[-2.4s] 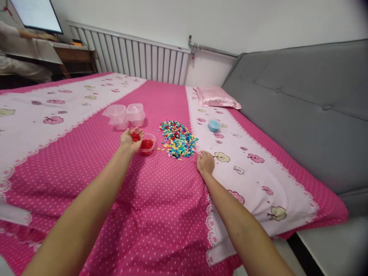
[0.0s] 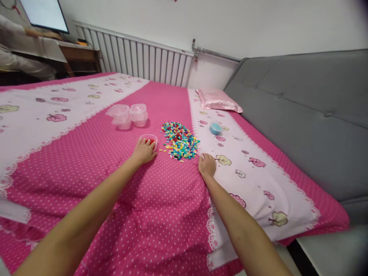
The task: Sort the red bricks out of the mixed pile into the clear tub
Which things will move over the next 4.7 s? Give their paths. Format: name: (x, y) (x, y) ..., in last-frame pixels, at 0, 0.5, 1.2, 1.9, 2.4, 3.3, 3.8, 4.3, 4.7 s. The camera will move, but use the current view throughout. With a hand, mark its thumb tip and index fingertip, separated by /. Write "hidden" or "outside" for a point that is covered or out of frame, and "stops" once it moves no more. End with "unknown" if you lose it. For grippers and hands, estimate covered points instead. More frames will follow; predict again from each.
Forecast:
left hand: (157, 153)/(156, 144) (134, 148)/(131, 144) (131, 152)/(131, 148) stops

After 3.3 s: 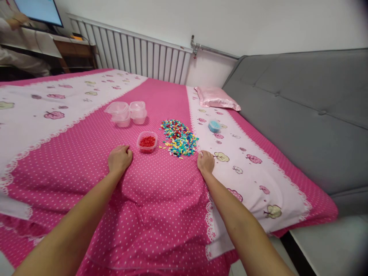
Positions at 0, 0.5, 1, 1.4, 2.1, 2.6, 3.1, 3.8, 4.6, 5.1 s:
clear tub of red bricks: (147, 142) (147, 142) (147, 142) (147, 142) (147, 142) (147, 142) (147, 142) (151, 132) stops
left hand: (130, 150)/(130, 147) (130, 149)/(130, 147) (130, 150)/(130, 147) (130, 150)/(130, 147) (130, 149)/(130, 147) (130, 150)/(130, 147) (131, 149)/(129, 144) (156, 138)/(147, 132) (190, 148)/(187, 140) (188, 156)/(188, 148)
right hand: (201, 154)/(201, 151) (201, 154)/(201, 151) (201, 154)/(201, 151) (201, 154)/(201, 151) (201, 153)/(201, 151) (201, 153)/(202, 151) (200, 153)/(202, 151) (194, 129)/(192, 131) (195, 138)/(191, 135) (193, 141)/(188, 142)

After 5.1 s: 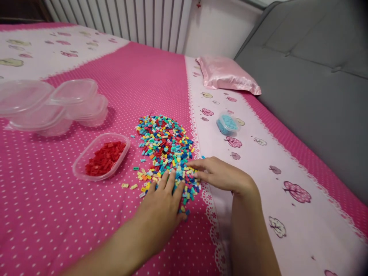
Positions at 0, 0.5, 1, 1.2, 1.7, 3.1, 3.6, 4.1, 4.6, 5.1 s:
pile of mixed colored bricks: (167, 156) (167, 163) (168, 166) (168, 165) (167, 166) (164, 166) (168, 163) (169, 164) (168, 165) (166, 161)
left hand: (183, 211)/(184, 182) (166, 197)/(163, 192) (134, 201)/(149, 167) (142, 195)/(150, 171) (142, 188)/(149, 174) (160, 150)/(172, 161) (167, 210)/(164, 194) (161, 188)/(160, 182) (156, 176)/(154, 173) (156, 177)/(154, 175)
right hand: (195, 174)/(184, 172) (183, 186)/(166, 179) (208, 183)/(202, 165) (196, 188)/(190, 176) (180, 185)/(171, 174) (171, 163)/(167, 157) (180, 206)/(182, 189) (189, 174)/(188, 173) (180, 188)/(179, 186) (175, 208)/(170, 208)

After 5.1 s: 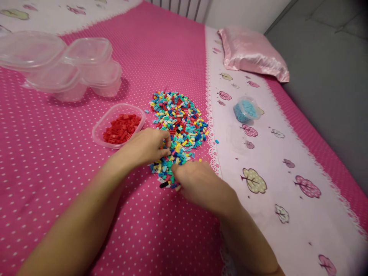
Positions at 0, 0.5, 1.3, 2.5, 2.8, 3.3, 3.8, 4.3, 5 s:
left hand: (169, 151)/(166, 150) (170, 149)/(166, 150) (163, 142)/(159, 150) (165, 137)/(168, 135) (169, 142)/(172, 141) (171, 146)/(166, 151) (167, 151)/(172, 154) (167, 145)/(166, 151) (169, 145)/(165, 150)
right hand: (186, 181)/(181, 181) (209, 146)/(208, 144) (205, 150)/(197, 150) (196, 158)/(183, 159) (202, 145)/(193, 138) (196, 150)/(187, 150) (191, 156)/(188, 158) (186, 148)/(179, 146) (195, 139)/(191, 136)

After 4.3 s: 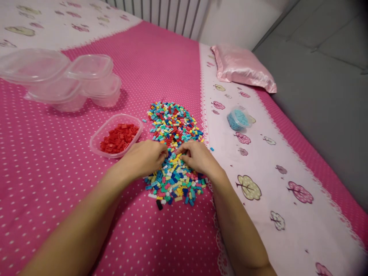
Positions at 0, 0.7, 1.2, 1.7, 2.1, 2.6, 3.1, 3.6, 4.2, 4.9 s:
left hand: (164, 154)/(163, 160) (166, 154)/(162, 158) (164, 152)/(164, 154) (171, 145)/(173, 148) (163, 130)/(171, 129) (159, 125)/(174, 131) (165, 129)/(180, 135) (159, 125)/(171, 132) (157, 124)/(169, 129) (156, 125)/(167, 129)
right hand: (183, 157)/(176, 155) (191, 148)/(188, 144) (189, 148)/(183, 147) (189, 152)/(182, 150) (191, 155)/(183, 153) (192, 154)/(186, 155) (184, 141)/(180, 135) (187, 147)/(183, 146) (183, 149)/(181, 143) (185, 149)/(183, 146)

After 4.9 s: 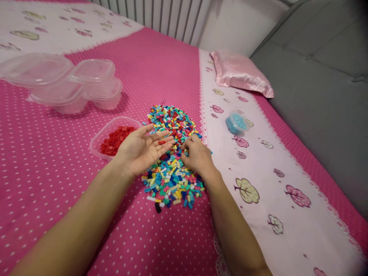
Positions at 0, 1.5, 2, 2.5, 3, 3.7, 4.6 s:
small bunch of red bricks: (162, 142) (149, 136) (150, 136) (150, 137) (150, 136) (157, 142) (159, 142)
left hand: (156, 128)/(167, 132) (143, 119)/(156, 119) (143, 120)/(158, 121) (145, 121)/(156, 119) (145, 121)/(157, 119) (153, 127)/(164, 127) (155, 128)/(163, 129)
right hand: (184, 152)/(182, 149) (164, 158)/(160, 156) (166, 160)/(160, 156) (168, 162)/(162, 158) (167, 161)/(163, 161) (178, 148)/(175, 148) (211, 142)/(204, 138)

